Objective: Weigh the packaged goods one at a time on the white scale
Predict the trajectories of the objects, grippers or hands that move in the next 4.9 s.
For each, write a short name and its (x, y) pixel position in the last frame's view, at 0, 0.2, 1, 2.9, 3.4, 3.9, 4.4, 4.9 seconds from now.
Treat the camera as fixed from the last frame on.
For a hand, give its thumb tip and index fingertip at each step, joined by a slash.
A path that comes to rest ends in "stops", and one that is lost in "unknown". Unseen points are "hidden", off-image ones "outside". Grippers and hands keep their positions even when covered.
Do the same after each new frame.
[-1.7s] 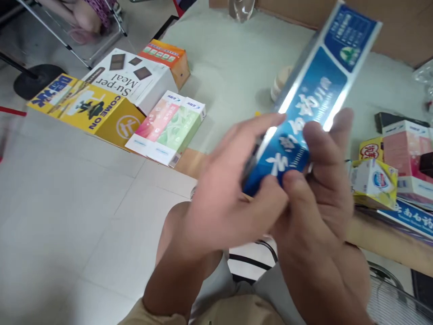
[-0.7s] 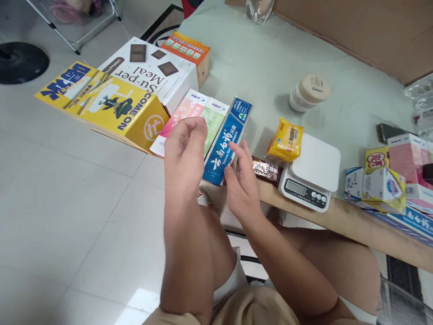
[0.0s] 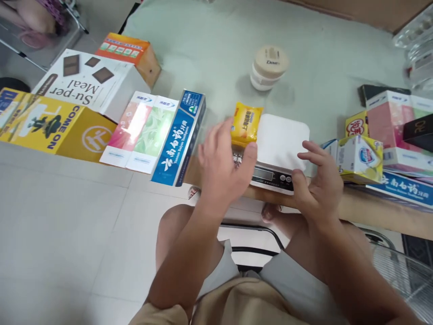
blue Yunnan Baiyao toothpaste box: (403, 188) (403, 188) (403, 188) (351, 120) (295, 145) (296, 146) (323, 116) (219, 145)
left hand: (254, 142)/(240, 120) (245, 138)/(233, 119) (279, 149)/(278, 115) (351, 199)/(306, 165) (317, 196)/(300, 163) (306, 180)/(290, 152) (315, 189)/(305, 153) (154, 125)/(169, 129)
right hand: (293, 171)/(294, 158) (293, 173)/(298, 156) (339, 192)/(349, 172) (352, 204)/(373, 145) (306, 176)/(309, 147) (316, 177)/(317, 155) unknown

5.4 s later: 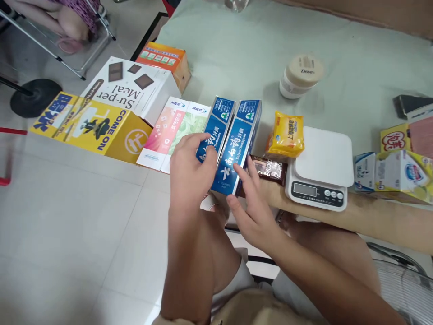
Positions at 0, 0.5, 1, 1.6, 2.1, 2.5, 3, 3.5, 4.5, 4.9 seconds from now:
yellow Safeguard soap box: (405, 176) (405, 176) (405, 176) (405, 176) (405, 176) (417, 166) (352, 149) (343, 149) (351, 150) (285, 180)
left hand: (207, 146)/(212, 136) (207, 154)/(215, 136) (210, 151)/(213, 136) (223, 136)/(229, 132) (410, 226)/(411, 199) outside/(411, 177) (368, 189)/(346, 157) (319, 180)/(313, 197) (298, 170)/(300, 176) (297, 208)/(275, 210)
right hand: (228, 194)/(230, 165) (232, 195)/(224, 170) (232, 199)/(224, 175) (279, 203)/(271, 181) outside (412, 197)/(409, 170) (341, 181)/(340, 155) (323, 169)/(336, 147) (347, 171)/(356, 154) (292, 199)/(290, 190)

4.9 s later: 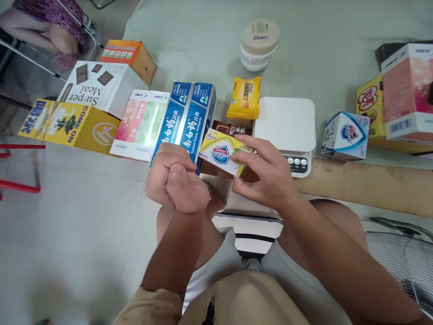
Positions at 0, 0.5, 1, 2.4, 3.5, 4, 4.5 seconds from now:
blue and white Safeguard soap box: (346, 136) (346, 136) (346, 136) (295, 124) (221, 149) (218, 145) (218, 145)
left hand: (180, 163)/(192, 174) (167, 148)/(187, 168) (223, 151)/(230, 169) (298, 155)/(279, 117) (143, 123)/(154, 130) (201, 132)/(217, 143) outside
right hand: (240, 170)/(231, 161) (239, 165)/(227, 157) (279, 159)/(272, 147) (312, 146)/(316, 111) (238, 159)/(234, 148) (295, 156)/(296, 139) outside

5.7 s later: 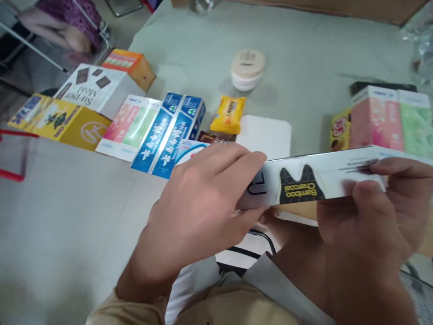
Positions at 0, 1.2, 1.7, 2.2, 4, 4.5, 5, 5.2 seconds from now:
black and silver R&O toothpaste box: (308, 180) (121, 129) (105, 125) stops
pink toothpaste box: (376, 119) (376, 119) (376, 119) (380, 122) (140, 128) (133, 124) stops
left hand: (264, 197)/(270, 181) (47, 166)/(67, 182) unknown
right hand: (345, 178)/(369, 163) (122, 103)/(127, 97) (360, 158)/(336, 168) (396, 182)/(411, 168) (151, 107)/(150, 98) (138, 61)/(137, 67) outside/(432, 190) (430, 182)/(432, 180)

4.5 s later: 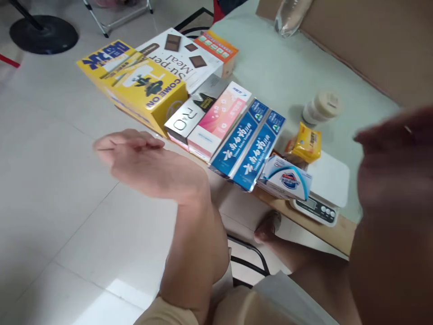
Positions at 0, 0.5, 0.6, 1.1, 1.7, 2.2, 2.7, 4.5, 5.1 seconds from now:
green toothpaste box: (430, 197) (430, 197) (430, 197) outside outside (279, 112) (247, 134) (249, 125) (249, 125)
yellow cream puff snack box: (380, 187) (380, 187) (380, 187) (380, 187) (380, 187) hidden hidden outside outside
right hand: (400, 95)/(372, 93) outside outside outside outside (294, 107)/(305, 81) (255, 126)/(262, 118) outside outside

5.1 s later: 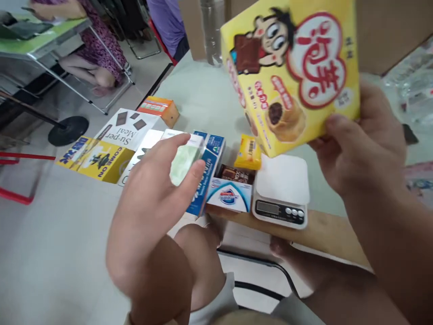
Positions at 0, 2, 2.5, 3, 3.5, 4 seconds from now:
yellow cream puff snack box: (294, 72) (193, 122) (193, 115) stops
pink illustrated cube box: (419, 181) (419, 181) (419, 181) (419, 181) (409, 177) (358, 162)
left hand: (204, 161)/(196, 138) (177, 172)/(185, 158) (137, 146)/(131, 161) unknown
right hand: (312, 122)/(331, 85) (200, 118)/(201, 117) (265, 128)/(266, 155) outside outside outside/(431, 187)

